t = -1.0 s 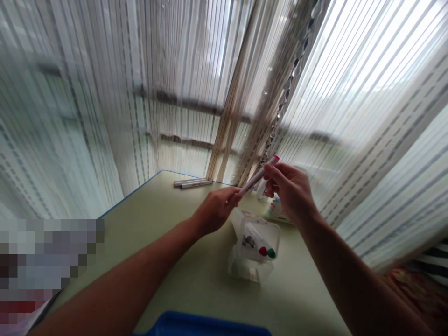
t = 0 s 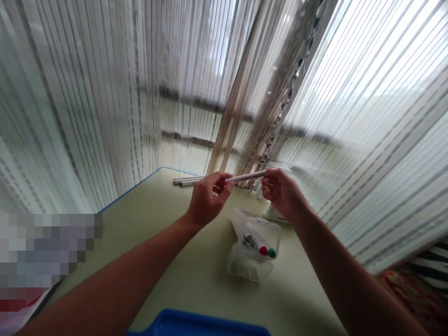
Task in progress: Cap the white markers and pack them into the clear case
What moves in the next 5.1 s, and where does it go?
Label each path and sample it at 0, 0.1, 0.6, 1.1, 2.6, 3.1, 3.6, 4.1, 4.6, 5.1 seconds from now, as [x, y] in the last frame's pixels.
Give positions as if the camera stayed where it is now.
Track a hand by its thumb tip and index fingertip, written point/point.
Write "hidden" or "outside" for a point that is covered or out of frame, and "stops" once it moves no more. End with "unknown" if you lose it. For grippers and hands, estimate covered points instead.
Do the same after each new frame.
white marker with pink ends: [247, 176] [246, 176] [245, 174] [245, 173] [238, 186] [243, 201] [248, 219] [255, 242] [248, 237] [249, 236]
left hand: [234, 183]/[234, 179] [232, 180]/[232, 179] [223, 174]/[228, 176] [218, 171]/[224, 173] [217, 167]/[221, 178] [216, 172]/[223, 182] [234, 189]/[239, 194] stops
right hand: [267, 171]/[267, 175] [266, 170]/[266, 176] [267, 168]/[266, 177] [267, 173]/[266, 170] [256, 200]/[252, 189] unknown

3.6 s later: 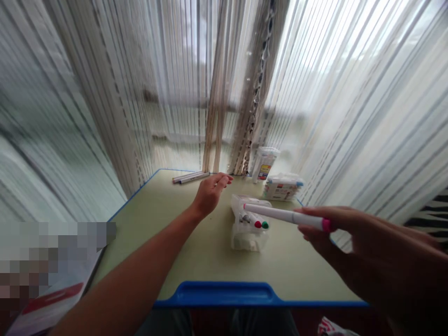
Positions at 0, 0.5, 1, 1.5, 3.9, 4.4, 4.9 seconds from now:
white marker with pink ends: [242, 202] [250, 219] [245, 217] [246, 216] hidden [244, 213] [244, 213]
white marker with blue ends: [195, 178] [195, 178] [195, 178] [195, 178] [186, 179] [227, 148] [248, 179]
left hand: [227, 178]/[233, 182] [227, 180]/[232, 182] [227, 180]/[232, 183] [225, 180]/[231, 184] [221, 191]/[219, 183] [220, 186]/[222, 193] [233, 173]/[232, 176]

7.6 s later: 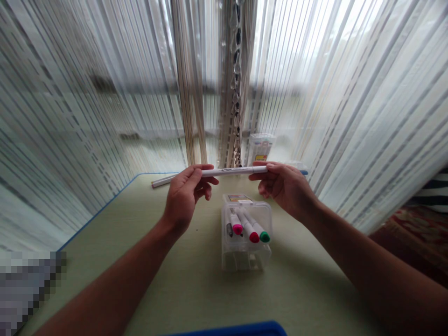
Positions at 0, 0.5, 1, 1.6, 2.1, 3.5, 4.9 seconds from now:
white marker with blue ends: [234, 171] [236, 179] [235, 171] [235, 175] [234, 174] [236, 180] [236, 173]
left hand: [203, 170]/[213, 169] [226, 184]/[220, 181] [207, 170]/[214, 170] [225, 179]/[218, 177] [220, 174]/[217, 174] [226, 185]/[219, 183] [215, 176]/[218, 173]
right hand: [265, 166]/[254, 165] [249, 184]/[252, 178] [262, 165]/[253, 165] [253, 176]/[252, 174] [255, 171]/[252, 173] [250, 179]/[253, 178] [260, 169]/[253, 169]

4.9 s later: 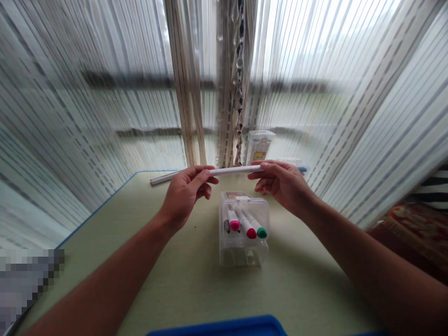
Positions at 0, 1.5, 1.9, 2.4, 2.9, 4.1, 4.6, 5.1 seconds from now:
left hand: [213, 173]/[216, 170] [206, 170]/[215, 169] [214, 172]/[216, 171] [224, 180]/[219, 179] [216, 171]/[216, 170] [217, 173]/[214, 171] [225, 179]/[216, 178] [211, 165]/[214, 171]
right hand: [259, 166]/[252, 166] [264, 165]/[251, 165] [258, 164]/[251, 166] [249, 177]/[250, 176] [254, 168]/[251, 170] [255, 165]/[252, 169] [250, 176]/[251, 175] [256, 166]/[250, 169]

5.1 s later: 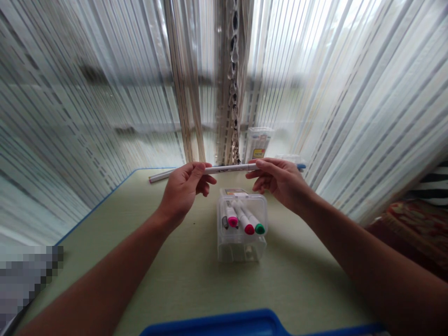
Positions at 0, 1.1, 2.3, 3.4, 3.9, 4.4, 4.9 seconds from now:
white marker with blue ends: [230, 168] [232, 169] [221, 165] [232, 170] [219, 167] [239, 177] [251, 188]
left hand: [209, 162]/[212, 168] [219, 172]/[213, 174] [204, 155]/[207, 157] [228, 176]/[224, 164] [210, 158]/[208, 163] [242, 188]/[242, 167] [251, 201]/[245, 183]
right hand: [254, 162]/[249, 165] [250, 166]/[250, 169] [245, 175]/[239, 172] [238, 189]/[247, 181] [240, 183]/[234, 182] [241, 182]/[243, 179] [246, 178]/[246, 175]

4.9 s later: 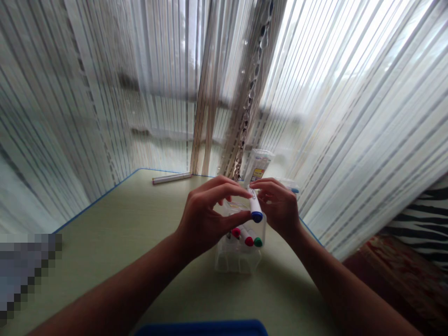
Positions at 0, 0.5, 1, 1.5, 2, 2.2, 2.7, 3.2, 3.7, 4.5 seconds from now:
white marker with blue ends: [255, 204] [254, 203] [252, 201] [252, 197] [247, 184] [245, 181] [238, 179] [242, 186] [232, 192] [236, 190]
left hand: [256, 215]/[253, 199] [254, 216]/[250, 203] [252, 214]/[249, 200] [248, 215]/[252, 207] [235, 194]/[237, 186] [231, 188]/[230, 178] [219, 180]/[214, 174] [226, 194]/[229, 190] [224, 197]/[223, 195] [224, 196]/[226, 194]
right hand: [249, 194]/[249, 192] [250, 195]/[249, 191] [249, 195]/[250, 192] [253, 191]/[255, 187] [262, 186]/[267, 184] [262, 185]/[268, 184] [254, 187]/[257, 181] [251, 193]/[250, 180] stops

